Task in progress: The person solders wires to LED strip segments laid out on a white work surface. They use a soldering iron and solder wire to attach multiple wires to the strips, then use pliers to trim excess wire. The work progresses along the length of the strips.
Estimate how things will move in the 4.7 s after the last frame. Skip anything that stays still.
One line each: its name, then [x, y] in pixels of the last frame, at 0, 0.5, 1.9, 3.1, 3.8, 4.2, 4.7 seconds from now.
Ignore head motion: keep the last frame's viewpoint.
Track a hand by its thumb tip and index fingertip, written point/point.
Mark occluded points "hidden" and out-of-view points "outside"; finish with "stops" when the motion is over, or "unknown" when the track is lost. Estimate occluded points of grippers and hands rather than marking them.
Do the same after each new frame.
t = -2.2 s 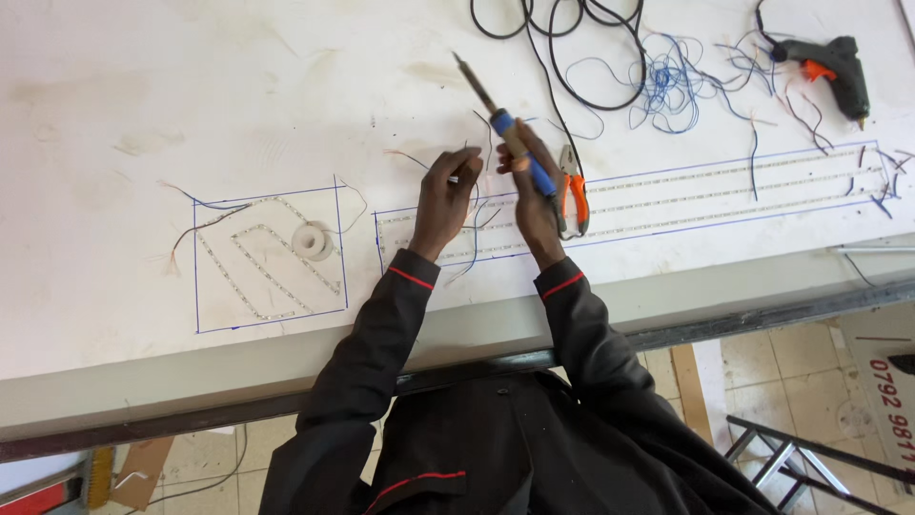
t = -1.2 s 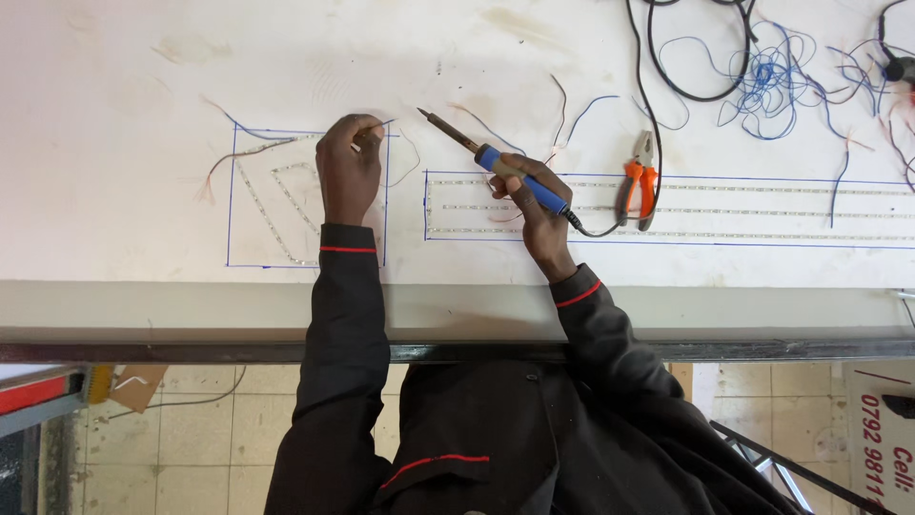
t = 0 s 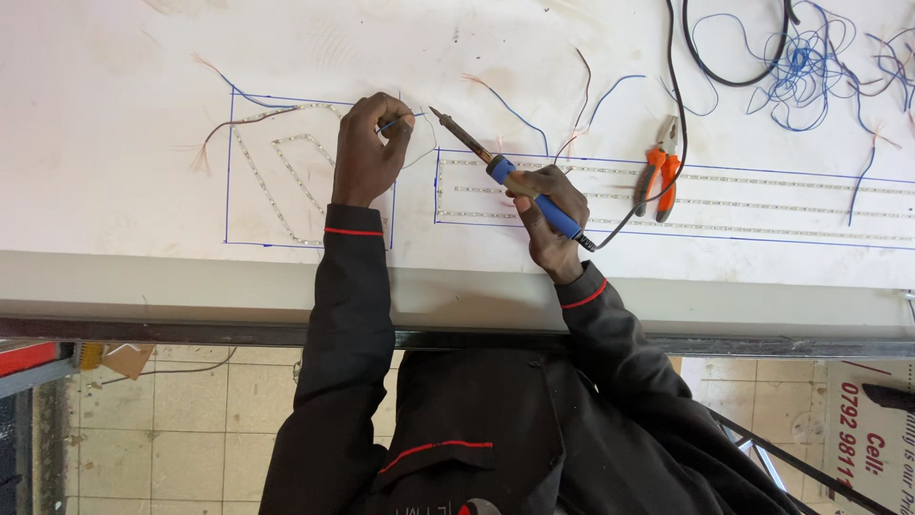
blue-handled soldering iron: [500, 169] [486, 163] stops
right hand: [522, 197]/[515, 178] [502, 194]/[497, 171] [497, 194]/[492, 170] stops

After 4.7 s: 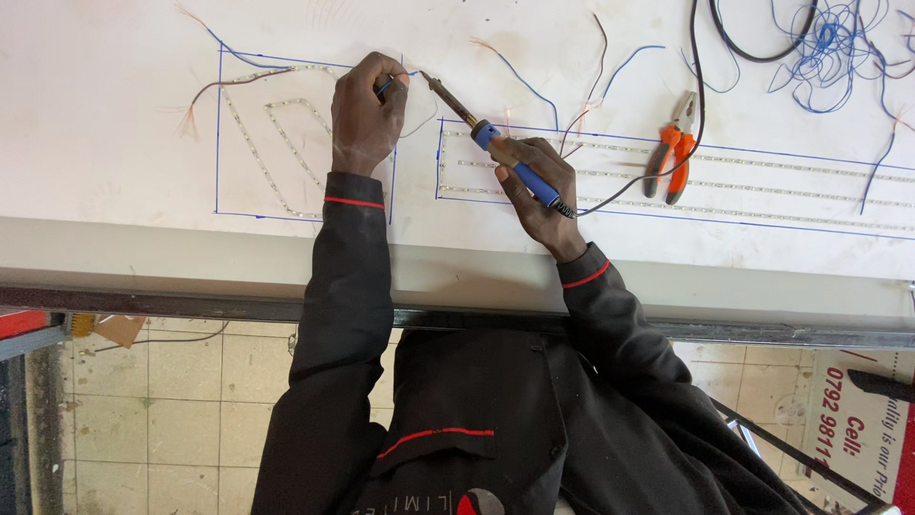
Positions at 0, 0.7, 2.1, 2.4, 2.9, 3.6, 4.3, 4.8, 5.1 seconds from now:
blue-handled soldering iron: [486, 134] [500, 125] [577, 96] [578, 96] [621, 86] [614, 88] [508, 126] [493, 131] [492, 131]
short blue wire: [386, 84] [384, 79] [402, 74] [387, 66] [378, 49] stops
short brown wire: hidden hidden [535, 158] [535, 158] [557, 159] [477, 135] [391, 76] stops
left hand: [398, 81]/[402, 84] [396, 76]/[402, 82] [426, 72]/[425, 74] [404, 60]/[397, 33] [548, 160]/[541, 166] [464, 137]/[476, 136] [397, 75]/[400, 78] [402, 79]/[404, 89] [401, 79]/[405, 93]
right hand: [500, 168]/[498, 142] [518, 160]/[515, 132] [601, 123]/[592, 100] [601, 120]/[592, 100] [642, 110]/[633, 93] [633, 114]/[623, 96] [529, 154]/[522, 131] [512, 162]/[505, 135] [509, 163]/[504, 137]

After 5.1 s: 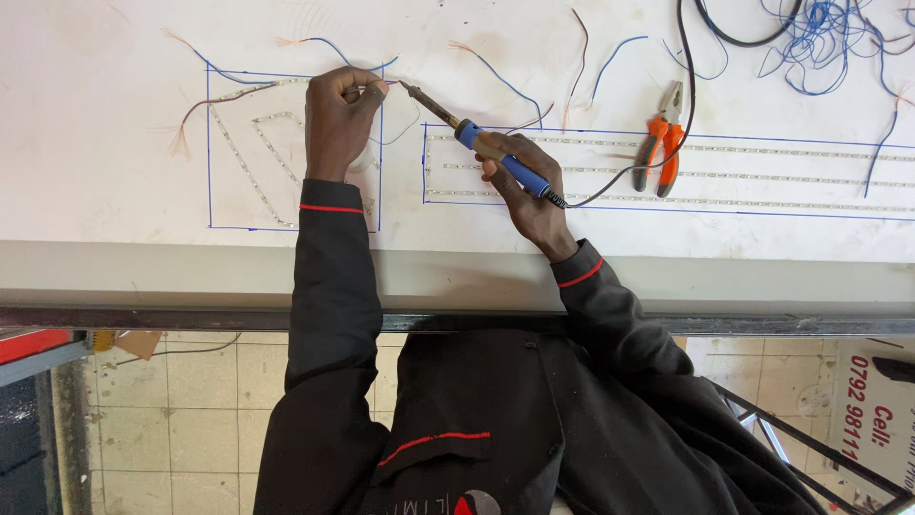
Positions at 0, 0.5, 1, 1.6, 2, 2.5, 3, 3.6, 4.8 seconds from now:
blue-handled soldering iron: [467, 133] [470, 134] [474, 136] [476, 137] [479, 134] [513, 113] [574, 92] [632, 82] [484, 139]
short brown wire: [375, 84] [372, 86] [374, 88] [374, 92] [373, 91] [342, 55] [379, 63] [336, 84] [336, 84]
short brown wire: [538, 122] [538, 122] [538, 122] [538, 122] [538, 122] [538, 122] [538, 122] [570, 123] [394, 97]
left hand: [380, 86]/[384, 100] [384, 88]/[388, 97] [388, 88]/[392, 97] [390, 89]/[393, 98] [391, 88]/[395, 100] [362, 58]/[365, 58] [406, 68]/[396, 51] [532, 121]/[534, 124] [389, 106]/[398, 109]
right hand: [486, 164]/[481, 138] [489, 162]/[483, 138] [492, 163]/[486, 140] [494, 162]/[489, 143] [499, 157]/[493, 137] [538, 134]/[528, 115] [601, 112]/[587, 96] [652, 106]/[639, 90] [507, 159]/[499, 142]

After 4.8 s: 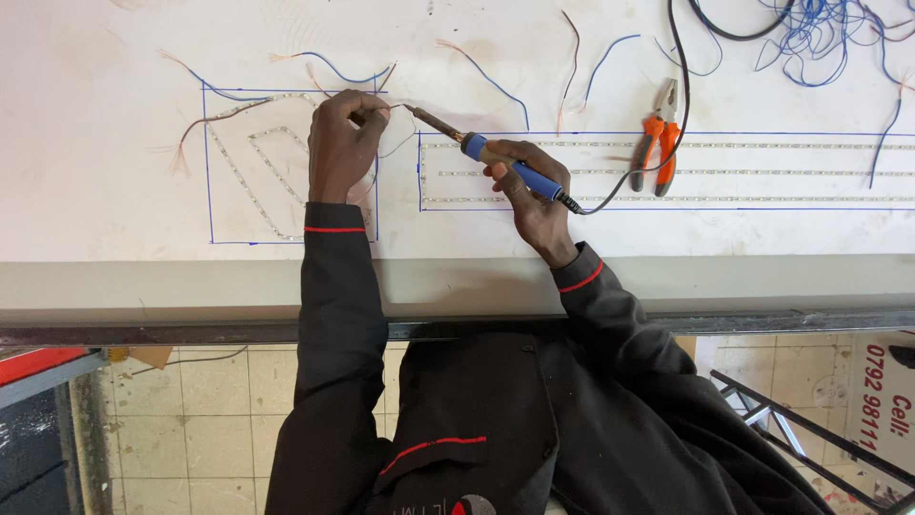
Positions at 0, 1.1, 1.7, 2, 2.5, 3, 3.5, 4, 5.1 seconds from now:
blue-handled soldering iron: [475, 146] [476, 150] [481, 152] [483, 153] [502, 140] [574, 104] [622, 89] [528, 126] [491, 158]
short brown wire: [380, 110] [388, 117] [390, 120] [391, 120] [381, 105] [373, 51] [384, 81] stops
short blue wire: [496, 83] [496, 83] [496, 83] [496, 83] [496, 83] [496, 83] [514, 89] [388, 83] [404, 135]
left hand: [380, 116]/[389, 118] [387, 118]/[395, 122] [393, 122]/[396, 127] [392, 122]/[398, 126] [386, 107]/[390, 107] [378, 55]/[390, 58] [509, 113]/[523, 110] [368, 85]/[375, 86] [400, 134]/[406, 134]
right hand: [497, 165]/[490, 148] [499, 168]/[492, 154] [503, 167]/[495, 154] [506, 165]/[499, 156] [528, 151]/[519, 141] [612, 117]/[592, 109] [657, 108]/[642, 90] [559, 133]/[545, 121] [515, 165]/[507, 153]

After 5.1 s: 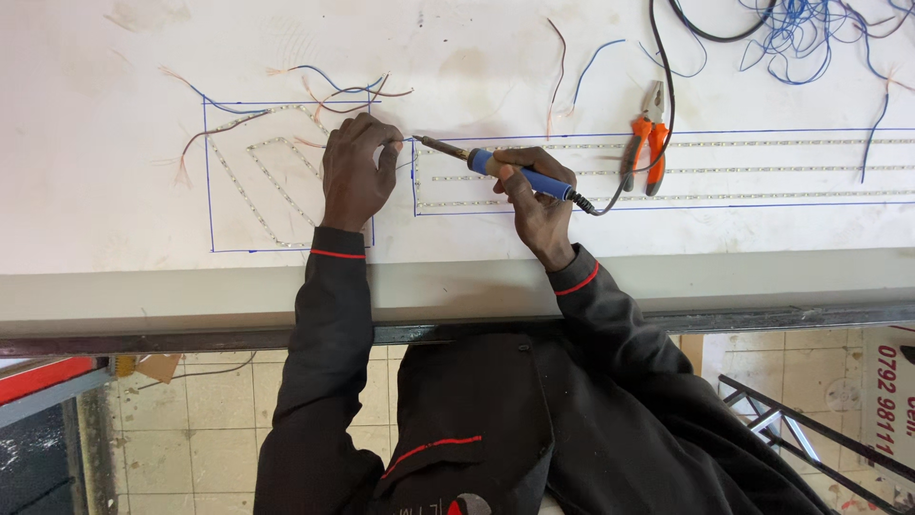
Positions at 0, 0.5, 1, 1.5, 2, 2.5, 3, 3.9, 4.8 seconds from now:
blue-handled soldering iron: [480, 162] [480, 165] [479, 165] [481, 166] [499, 151] [528, 133] [639, 77] [675, 73] [592, 73]
short blue wire: [396, 142] [397, 143] [396, 144] [397, 147] [397, 145] [374, 91] [353, 99] stops
short brown wire: [562, 61] [562, 61] [562, 61] [562, 61] [562, 61] [562, 61] [562, 61] [569, 37] [560, 117]
left hand: [394, 142]/[400, 142] [395, 145]/[400, 146] [395, 148]/[400, 148] [396, 154]/[402, 153] [399, 146]/[404, 145] [376, 93]/[387, 90] [423, 46]/[433, 37] [549, 46]/[561, 48] [544, 110]/[543, 123]
right hand: [504, 167]/[496, 156] [504, 168]/[495, 159] [502, 169]/[495, 161] [503, 167]/[493, 161] [527, 155]/[515, 148] [561, 139]/[546, 133] [644, 113]/[641, 96] [687, 104]/[679, 86] [564, 122]/[574, 108]

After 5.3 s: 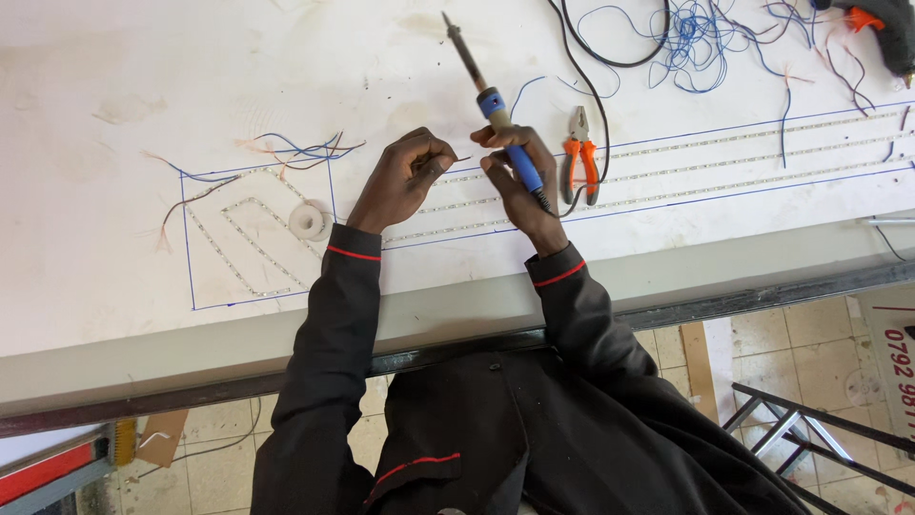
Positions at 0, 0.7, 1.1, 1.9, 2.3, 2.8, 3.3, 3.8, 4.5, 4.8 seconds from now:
blue-handled soldering iron: [490, 103] [481, 115] [491, 113] [432, 195] [420, 201] [417, 201] [416, 203] [416, 204] [417, 204] [424, 195]
short brown wire: [460, 159] [462, 164] [450, 161] [350, 194] stops
left hand: [447, 155]/[454, 163] [449, 157]/[458, 161] [445, 162]/[448, 170] [355, 198]/[356, 202] stops
right hand: [482, 156]/[490, 143] [473, 160]/[473, 155] [476, 152]/[477, 154] [451, 199]/[445, 193] [437, 203]/[435, 198] [432, 205]/[431, 201] [433, 206]/[432, 202] [433, 208]/[432, 205] [434, 206]/[431, 203] [442, 196]/[443, 194]

